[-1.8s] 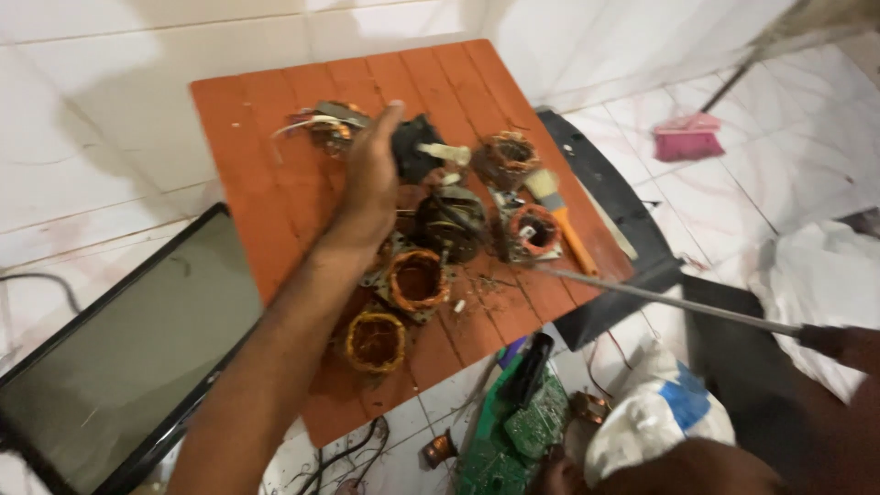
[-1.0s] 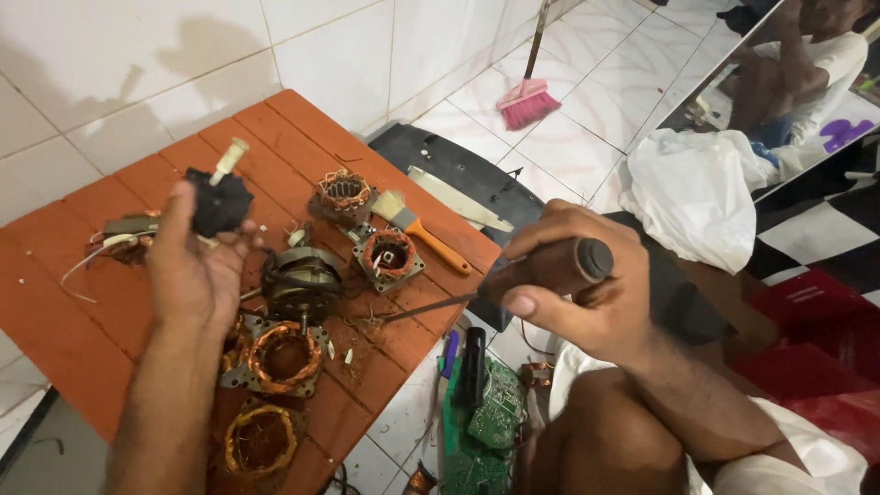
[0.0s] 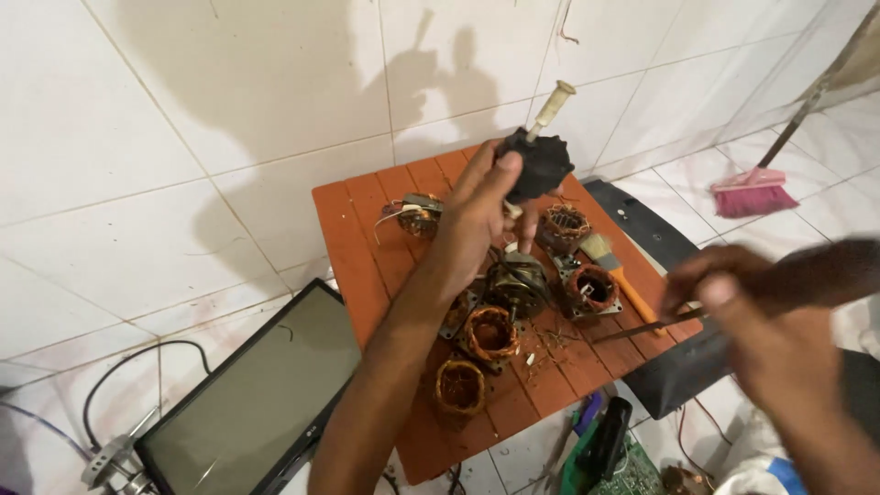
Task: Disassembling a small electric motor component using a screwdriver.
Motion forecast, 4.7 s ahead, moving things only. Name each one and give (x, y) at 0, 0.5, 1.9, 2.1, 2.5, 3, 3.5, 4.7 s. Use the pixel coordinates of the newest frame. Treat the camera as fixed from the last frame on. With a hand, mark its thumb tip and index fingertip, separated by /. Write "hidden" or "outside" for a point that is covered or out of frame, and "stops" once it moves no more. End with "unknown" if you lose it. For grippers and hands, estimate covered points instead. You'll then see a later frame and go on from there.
black plastic gearbox with white knob: (538, 164) (620, 148) (414, 69) (401, 59) (400, 64) (402, 65) (408, 70) (399, 111)
long screwdriver with brown handle: (715, 305) (742, 64) hidden (703, 21) (768, 183) (763, 184) (740, 171) (745, 135)
left hand: (512, 159)/(542, 142) (639, 200)/(625, 107) (354, 7)/(426, 48) (301, 8)/(407, 20) (324, 12)/(409, 8) (326, 12)/(412, 7) (336, 20)/(416, 14) (366, 86)/(401, 68)
right hand: (710, 277)/(677, 290) (684, 97)/(686, 83) unknown

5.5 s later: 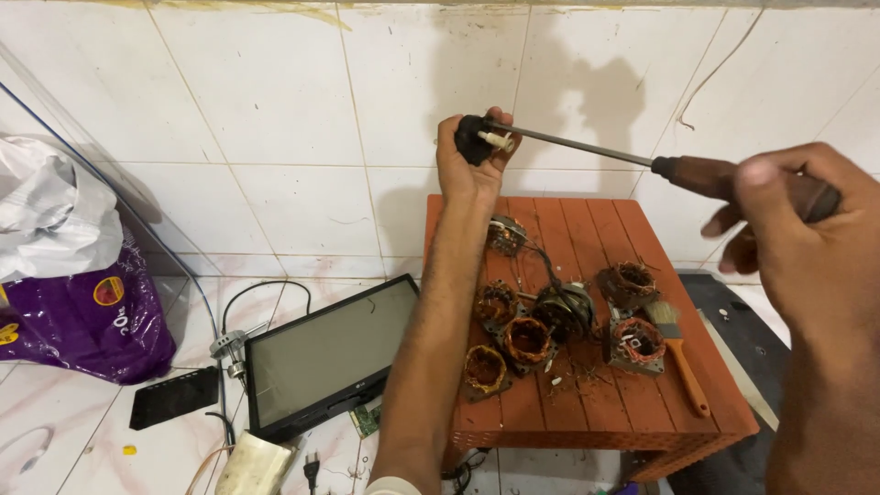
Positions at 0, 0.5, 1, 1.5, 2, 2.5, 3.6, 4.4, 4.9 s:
long screwdriver with brown handle: (665, 168) (662, 176) (647, 191) (642, 197) (647, 202) (660, 207) (642, 201) (645, 207) (628, 228)
left hand: (458, 117)/(474, 114) (457, 118)/(472, 115) (458, 116)/(469, 110) (443, 113)/(456, 105) (456, 112)/(470, 109) (446, 117)/(474, 112) stops
right hand: (758, 163)/(745, 194) (726, 188)/(742, 182) (719, 210)/(694, 183) (696, 245)/(688, 200) (688, 241)/(692, 164) (727, 248)/(719, 198) (701, 235)/(693, 191) (692, 226)/(699, 199) (654, 263)/(669, 238)

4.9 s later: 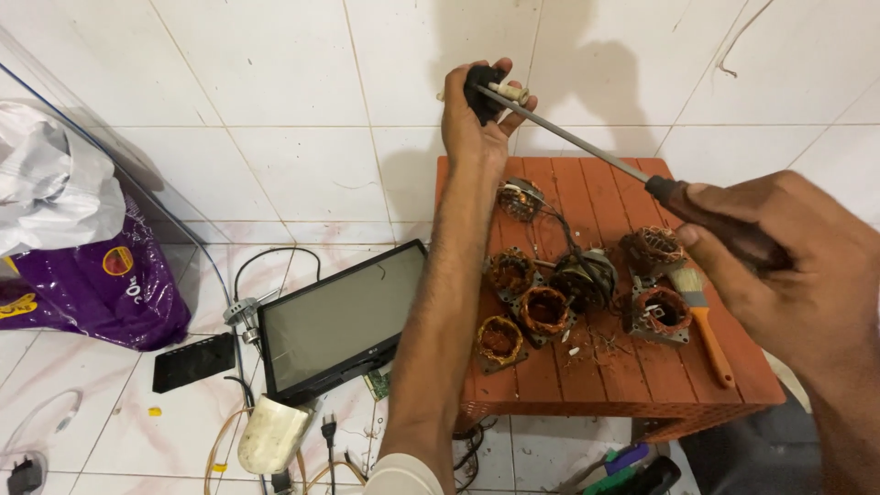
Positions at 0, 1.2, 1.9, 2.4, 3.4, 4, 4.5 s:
black plastic gearbox with white knob: (484, 92) (492, 86) (499, 87) (502, 88) (501, 86) stops
long screwdriver with brown handle: (659, 187) (652, 213) (682, 196) (699, 185) (701, 165) (699, 156) (693, 163)
left hand: (466, 69)/(478, 62) (473, 60)/(491, 55) (477, 60)/(505, 60) (483, 59)/(520, 66) (474, 54)/(514, 65) stops
right hand: (687, 226)/(706, 197) (655, 239)/(678, 198) (734, 197)/(738, 157) (765, 194)/(774, 142) (765, 180)/(802, 139) (766, 212)/(793, 149) (802, 188)/(745, 167)

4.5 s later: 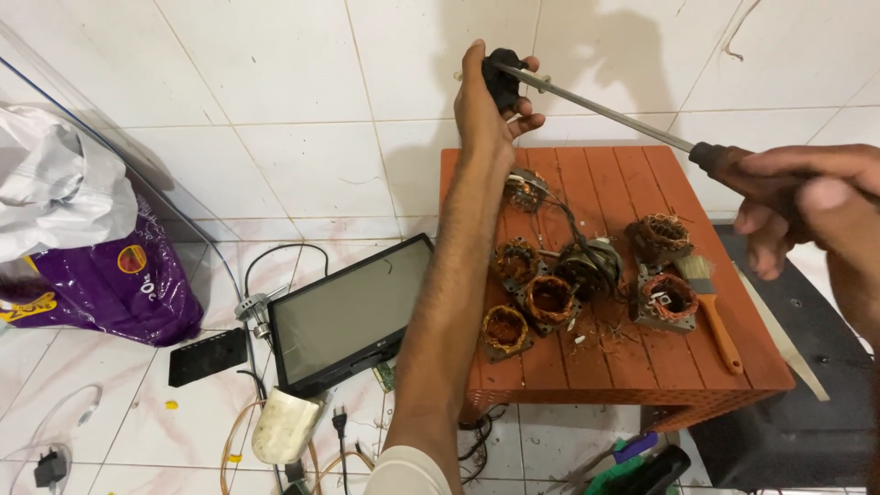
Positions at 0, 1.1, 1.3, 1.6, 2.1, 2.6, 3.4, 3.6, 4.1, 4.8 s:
black plastic gearbox with white knob: (502, 78) (506, 78) (506, 77) (507, 77) (513, 72) (511, 73) (523, 86) (526, 92) (533, 97) (522, 93)
long screwdriver with brown handle: (703, 155) (707, 153) (712, 152) (723, 143) (733, 145) (725, 150) (731, 149) (731, 142) (750, 137) (757, 126)
left hand: (474, 48)/(516, 56) (479, 46)/(516, 55) (479, 44)/(519, 54) (482, 44)/(517, 53) (488, 42)/(516, 49) (485, 43)/(512, 49) (499, 54)/(524, 62) (504, 61)/(529, 70) (511, 65)/(543, 75) (506, 63)/(537, 68)
right hand: (816, 179)/(756, 158) (797, 184)/(831, 112) (807, 181)/(841, 99) (811, 179)/(851, 106) (867, 168)/(865, 103) (789, 194)/(854, 93) (840, 181)/(839, 129) (811, 172)/(834, 103) (843, 158)/(878, 84) (800, 161)/outside

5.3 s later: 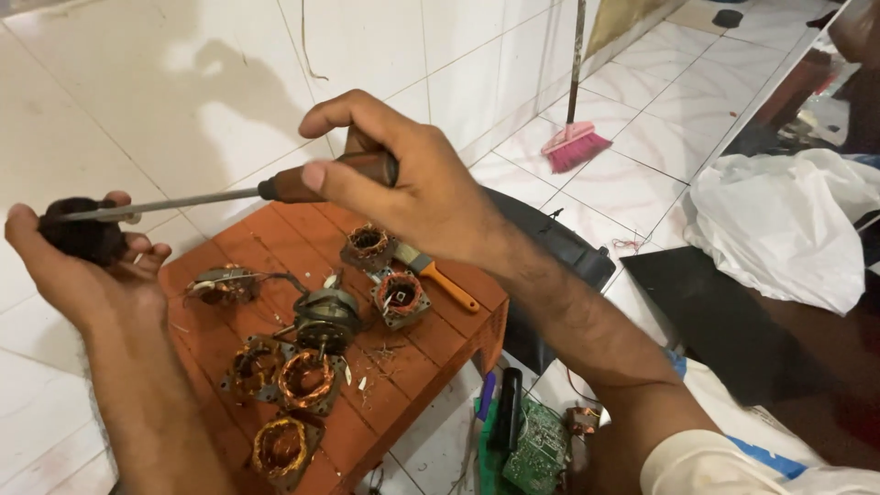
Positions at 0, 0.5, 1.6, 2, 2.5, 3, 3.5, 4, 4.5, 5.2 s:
black plastic gearbox with white knob: (83, 230) (88, 223) (111, 224) (108, 227) (121, 229) (143, 230) (137, 234) (130, 229) (130, 226) (121, 225)
long screwdriver with brown handle: (268, 190) (274, 185) (258, 191) (256, 187) (259, 202) (262, 206) (254, 200) (252, 191) (256, 179) (268, 168)
left hand: (12, 221)/(80, 202) (17, 207)/(90, 187) (47, 212)/(113, 194) (44, 219)/(111, 198) (61, 220)/(141, 199) (93, 223)/(161, 206) (81, 225)/(153, 207) (72, 218)/(147, 201) (69, 215)/(150, 197) (58, 216)/(139, 196)
right hand: (313, 180)/(305, 135) (327, 168)/(316, 102) (307, 180)/(299, 154) (319, 207)/(289, 133) (310, 224)/(275, 156) (292, 216)/(280, 178) (303, 206)/(278, 129) (297, 172)/(290, 115) (309, 156)/(299, 104) (315, 140)/(323, 41)

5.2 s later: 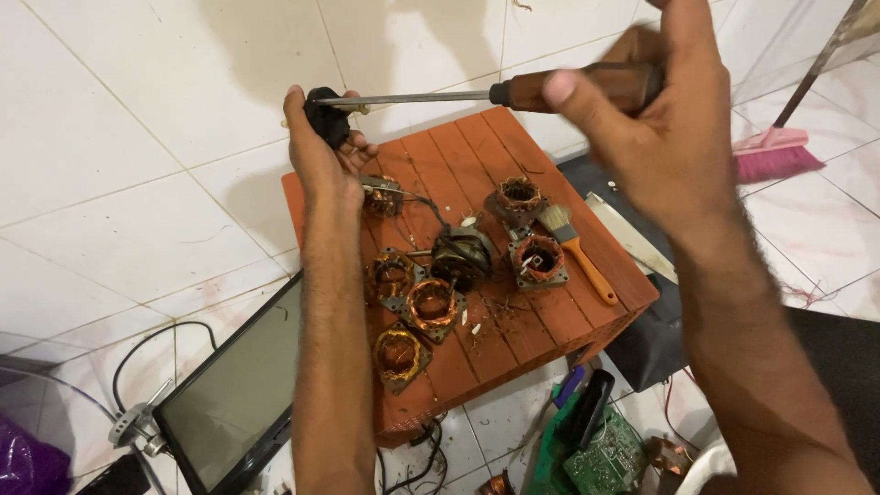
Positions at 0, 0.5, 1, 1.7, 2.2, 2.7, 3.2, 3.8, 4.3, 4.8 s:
long screwdriver with brown handle: (500, 94) (506, 93) (508, 97) (560, 94) (614, 8) (504, 137) (491, 142) (491, 142) (492, 144) (460, 177)
left hand: (290, 95)/(345, 94) (293, 95)/(351, 97) (292, 96)/(353, 98) (318, 91)/(338, 92) (286, 93)/(342, 91) (268, 97)/(319, 90) (273, 98)/(325, 91) (272, 98)/(323, 89) (269, 98)/(323, 91) (272, 106)/(318, 99)
right hand: (563, 74)/outside (578, 64)/outside (570, 72)/outside (646, 50)/(660, 18) (661, 56)/(651, 34) (570, 140)/(549, 106) (552, 139)/(535, 113) (554, 137)/(536, 111) (551, 135)/(535, 114) (505, 191)/(491, 152)

